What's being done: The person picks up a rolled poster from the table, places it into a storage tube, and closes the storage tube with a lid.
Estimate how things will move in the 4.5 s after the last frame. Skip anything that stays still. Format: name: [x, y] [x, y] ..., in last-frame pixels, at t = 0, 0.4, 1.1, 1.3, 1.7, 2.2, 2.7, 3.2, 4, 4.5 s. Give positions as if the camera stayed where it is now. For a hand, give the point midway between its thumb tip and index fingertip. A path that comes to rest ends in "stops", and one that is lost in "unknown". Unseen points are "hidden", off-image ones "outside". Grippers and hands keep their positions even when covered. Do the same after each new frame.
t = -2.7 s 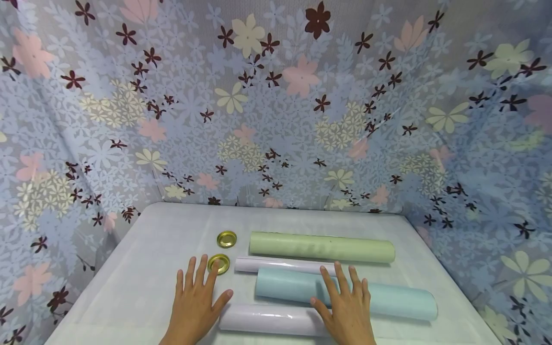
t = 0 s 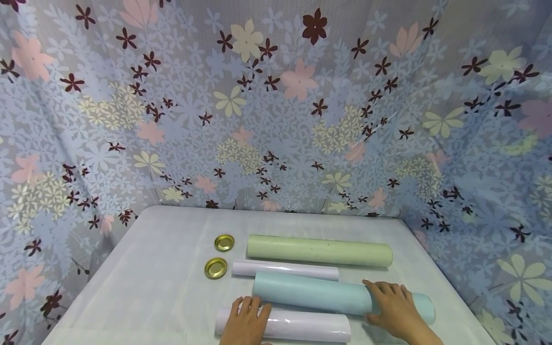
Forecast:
thick white rolled poster: [283, 325] [283, 324] [283, 327] [283, 327] [283, 328] [283, 330] [284, 330] [280, 328] [273, 323] [268, 321]
left hand: [279, 324] [278, 318] [280, 326] [280, 327] [279, 327] [278, 330] [278, 330] [275, 326] [267, 324] [262, 322]

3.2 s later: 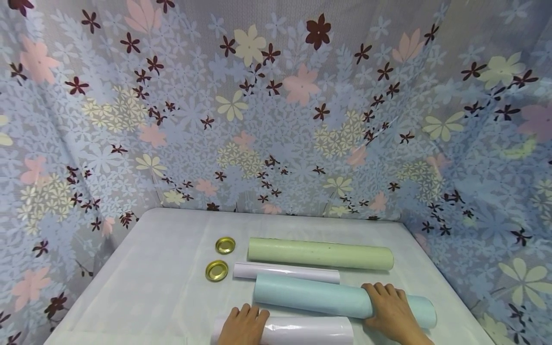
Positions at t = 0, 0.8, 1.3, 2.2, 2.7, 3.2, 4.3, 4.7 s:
thick white rolled poster: [283, 332] [276, 326] [270, 325] [248, 312] [237, 304] [226, 295] [199, 289] [193, 284]
light blue storage tube: [345, 300] [346, 299] [349, 293] [354, 282] [360, 279] [368, 275] [379, 277] [382, 277]
left hand: [277, 330] [269, 328] [264, 325] [244, 313] [232, 304] [223, 296] [198, 291] [192, 286]
right hand: [370, 303] [371, 303] [374, 295] [379, 286] [385, 283] [392, 279] [403, 282] [406, 282]

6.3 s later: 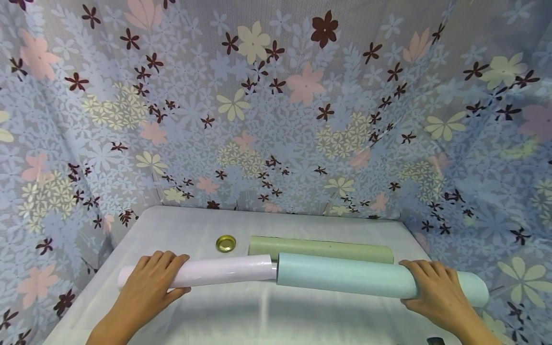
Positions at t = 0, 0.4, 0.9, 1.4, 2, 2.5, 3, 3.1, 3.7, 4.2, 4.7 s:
thick white rolled poster: [197, 272] [200, 272] [206, 273] [215, 272] [221, 273] [226, 274] [231, 273] stops
light blue storage tube: [381, 279] [378, 279] [375, 279] [372, 278] [367, 280] [364, 279] [363, 280] [363, 280] [359, 280] [356, 281] [353, 280]
left hand: [197, 274] [200, 273] [205, 273] [215, 272] [224, 273] [231, 274] [239, 274] [240, 274] [248, 275] [254, 276] [257, 277]
right hand: [406, 281] [403, 280] [401, 280] [398, 280] [394, 280] [391, 280] [389, 281] [388, 282] [385, 281] stops

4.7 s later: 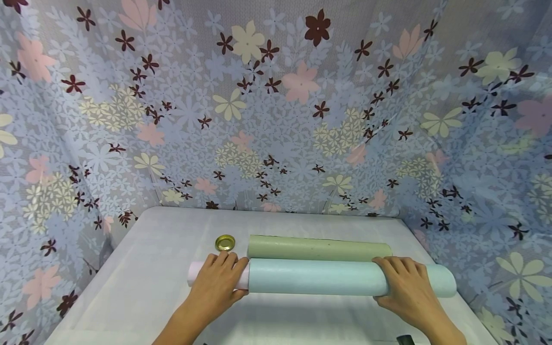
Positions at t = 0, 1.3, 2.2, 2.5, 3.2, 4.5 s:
thick white rolled poster: [233, 275] [227, 273] [223, 273] [222, 274] [222, 275] [226, 274]
left hand: [256, 276] [234, 268] [213, 270] [208, 269] [205, 272] [215, 271]

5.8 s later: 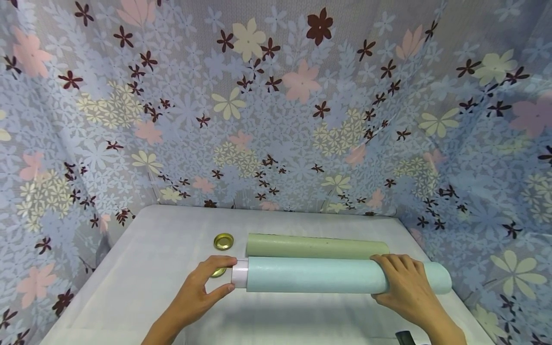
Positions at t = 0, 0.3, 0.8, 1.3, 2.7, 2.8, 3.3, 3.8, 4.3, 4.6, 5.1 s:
left hand: [244, 272] [250, 273] [256, 274] [258, 274] [240, 261] [236, 258] [234, 258] [232, 260] [230, 263] stops

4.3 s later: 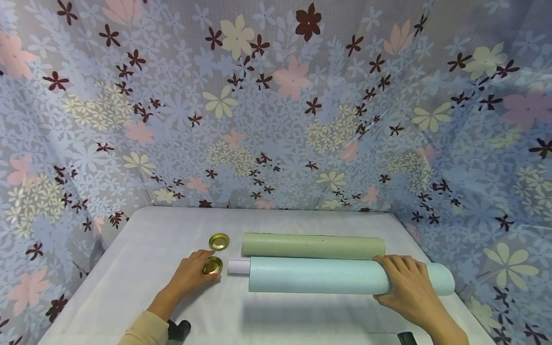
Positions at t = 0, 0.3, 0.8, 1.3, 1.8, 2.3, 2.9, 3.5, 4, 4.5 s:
gold metal lid: [212, 265] [212, 265] [212, 266] [212, 266] [212, 267] [212, 267] [210, 266] [206, 262] [204, 258] [204, 252]
left hand: [225, 262] [225, 263] [226, 264] [225, 264] [226, 264] [225, 264] [224, 264] [220, 259] [219, 253] [221, 247]

